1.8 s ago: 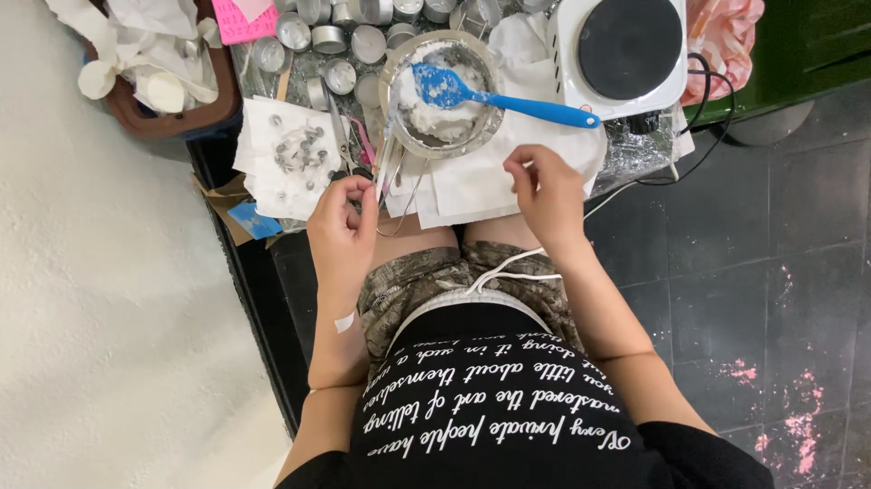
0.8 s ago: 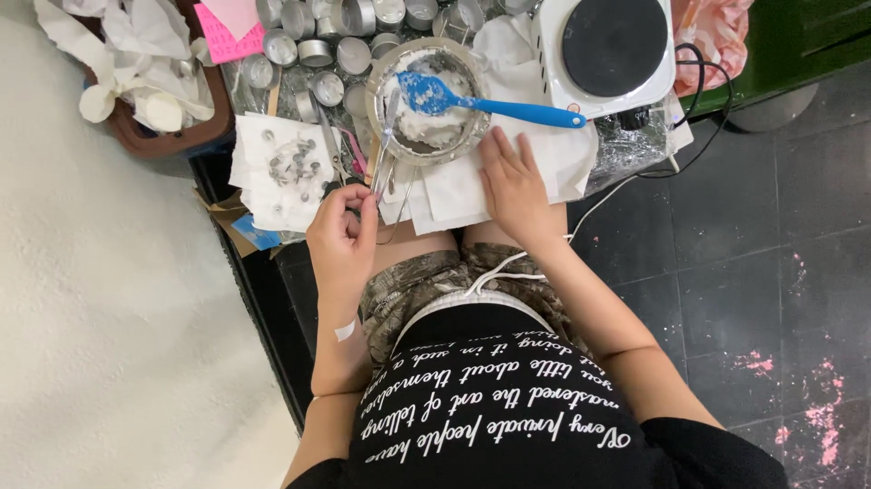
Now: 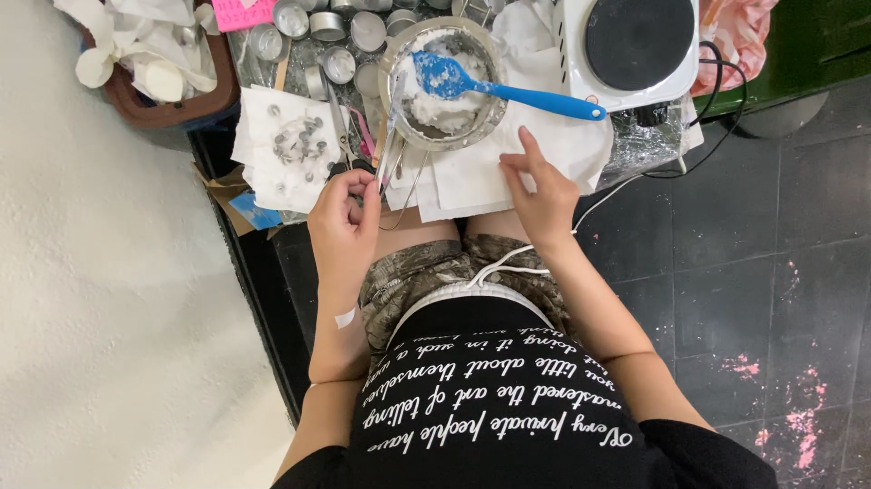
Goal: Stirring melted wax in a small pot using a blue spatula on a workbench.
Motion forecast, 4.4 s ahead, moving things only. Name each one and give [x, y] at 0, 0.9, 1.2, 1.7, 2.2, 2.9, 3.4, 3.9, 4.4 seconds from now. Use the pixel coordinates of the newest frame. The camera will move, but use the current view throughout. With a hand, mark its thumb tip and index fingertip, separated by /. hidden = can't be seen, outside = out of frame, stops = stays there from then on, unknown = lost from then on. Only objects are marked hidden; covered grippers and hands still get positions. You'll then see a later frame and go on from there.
right hand: [505, 166]/[527, 126] [450, 201]/[450, 191] [463, 204]/[454, 192] [473, 172]/[474, 167] [484, 168]/[482, 162] [492, 143]/[503, 129] [509, 163]/[518, 157] [527, 161]/[535, 162] [493, 149]/[471, 110]

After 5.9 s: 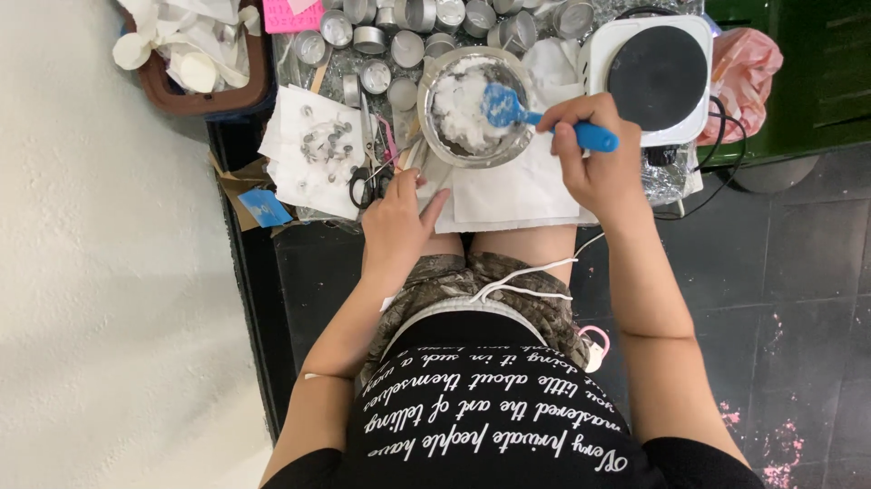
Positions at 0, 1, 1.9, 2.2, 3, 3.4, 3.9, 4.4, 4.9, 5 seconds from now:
blue spatula: [544, 121] [568, 130] [567, 116] [545, 115] [545, 121] [556, 125] [532, 134] [531, 131] [534, 136] [547, 141]
small metal pot with wire handle: [476, 107] [511, 132] [511, 138] stops
left hand: [444, 193]/[417, 179] [468, 209]/[442, 206] stops
right hand: [562, 121]/[572, 124] [574, 98]/[570, 121] [585, 76]/[573, 104] [558, 68]/[551, 98] [559, 82]/[547, 107] [563, 87]/[556, 112] [547, 103]/[541, 121] [544, 99]/[545, 120] [554, 103]/[553, 125] [552, 109]/[552, 130]

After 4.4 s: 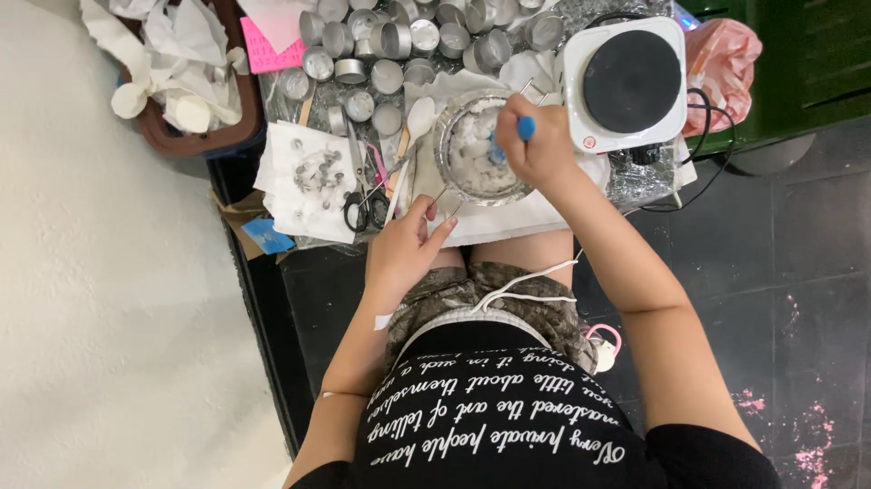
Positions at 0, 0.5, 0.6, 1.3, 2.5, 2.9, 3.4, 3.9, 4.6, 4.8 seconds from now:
blue spatula: [510, 140] [513, 145] [527, 149] [545, 116] [523, 120] [578, 109] [587, 182] [568, 183] [563, 160] [564, 163]
left hand: [454, 223]/[429, 222] [454, 221]/[432, 220] [454, 222]/[432, 220] [452, 220]/[431, 216] [450, 221]/[428, 220] [455, 219]/[430, 226] [470, 227]/[446, 230] [467, 231]/[443, 234] [452, 238]/[426, 242] [451, 236]/[425, 241]
right hand: [517, 109]/[521, 130] [527, 113]/[529, 134] [525, 119]/[530, 138] [533, 97]/[537, 124] [512, 138]/[521, 111] [590, 68]/[603, 87] [611, 159]/[620, 163] [610, 167]/[590, 171] [604, 128]/[581, 147] [596, 127]/[575, 148]

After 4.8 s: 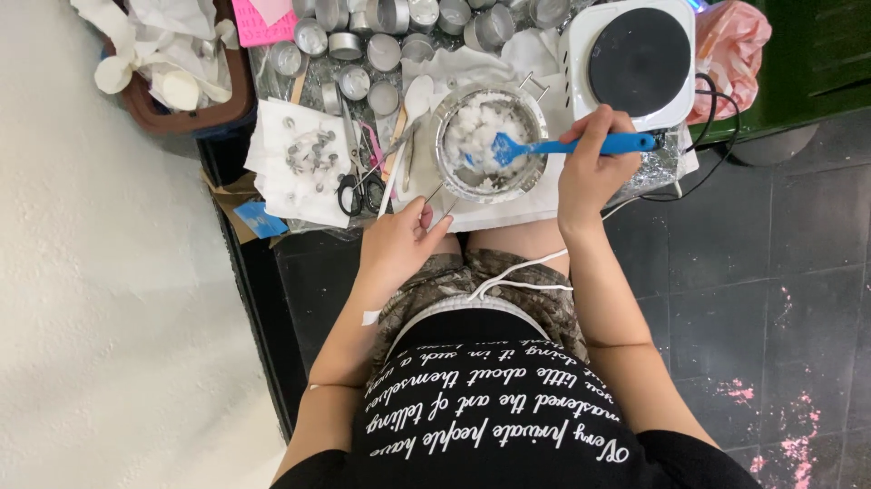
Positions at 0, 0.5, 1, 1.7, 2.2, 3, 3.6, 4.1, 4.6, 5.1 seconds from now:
blue spatula: [569, 147] [583, 182] [535, 122] [578, 125] [584, 174] [579, 165] [598, 176] [585, 124] [604, 128] [547, 140]
right hand: [604, 108]/[580, 131] [584, 180]/[597, 194] [524, 124]/[531, 124] [581, 93]/[581, 118] [608, 138]/[585, 165] [569, 166]/[585, 147] [585, 172]/[595, 167] [592, 111]/[596, 112] [642, 103]/[656, 104] [557, 122]/[575, 127]

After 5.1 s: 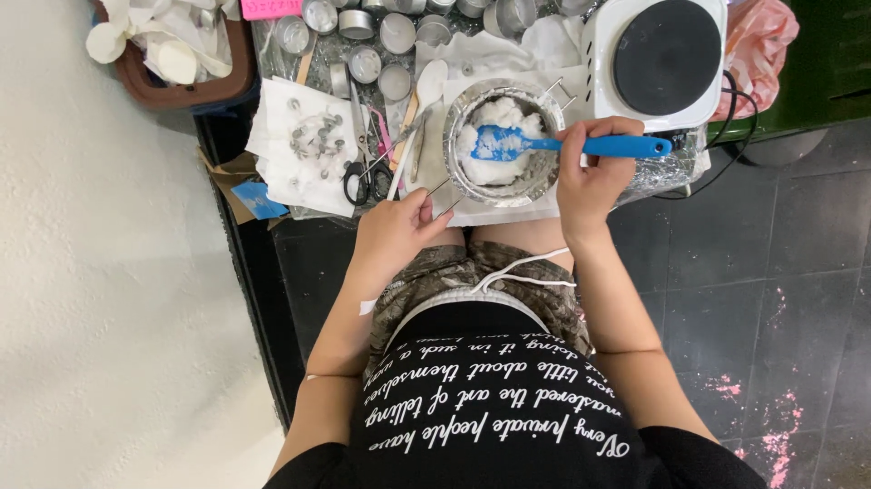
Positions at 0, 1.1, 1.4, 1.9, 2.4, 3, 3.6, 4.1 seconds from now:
blue spatula: [565, 144] [523, 192] [537, 180] [514, 190] [580, 163] [572, 155] [564, 169] [601, 134]
right hand: [575, 125]/[595, 133] [523, 190]/[531, 212] [534, 173]/[553, 182] [510, 195]/[517, 199] [569, 165]/[592, 162] [574, 140]/[600, 147] [570, 150]/[592, 164] [585, 118]/[612, 121]

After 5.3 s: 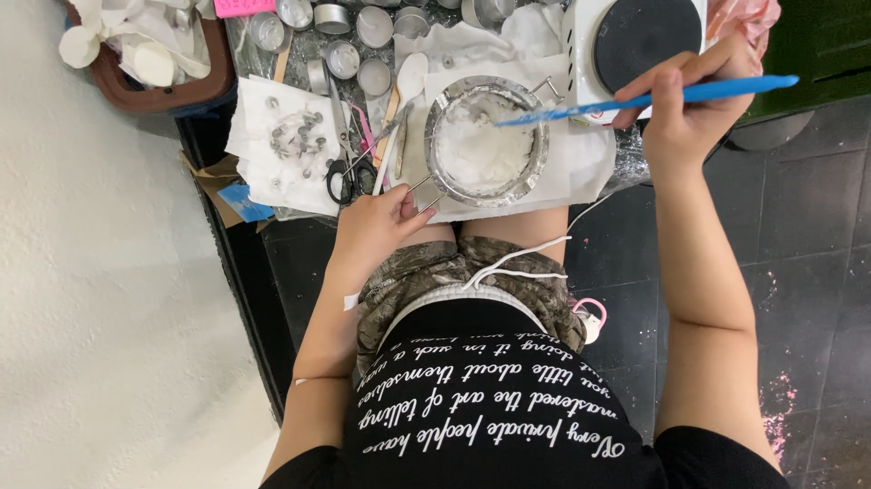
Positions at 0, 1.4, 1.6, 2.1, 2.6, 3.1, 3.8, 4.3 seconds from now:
blue spatula: [637, 102] [534, 191] [513, 206] [524, 213] [589, 146] [581, 145] [519, 189] [594, 144]
small metal pot with wire handle: [486, 141] [485, 136] [491, 138] [507, 137] [513, 136] [491, 133] stops
left hand: [433, 214]/[402, 217] [440, 213]/[411, 221] [451, 218]/[422, 225] [479, 232]/[453, 231] [485, 239]/[464, 228] [454, 228]/[435, 226] [440, 221]/[418, 219] [438, 216]/[412, 210]
right hand: [669, 66]/[683, 78] [535, 179]/[554, 201] [511, 199]/[525, 217] [530, 187]/[525, 212] [631, 96]/[601, 137] [654, 115]/[623, 147] [519, 234]/[520, 220] [629, 132]/[647, 130]

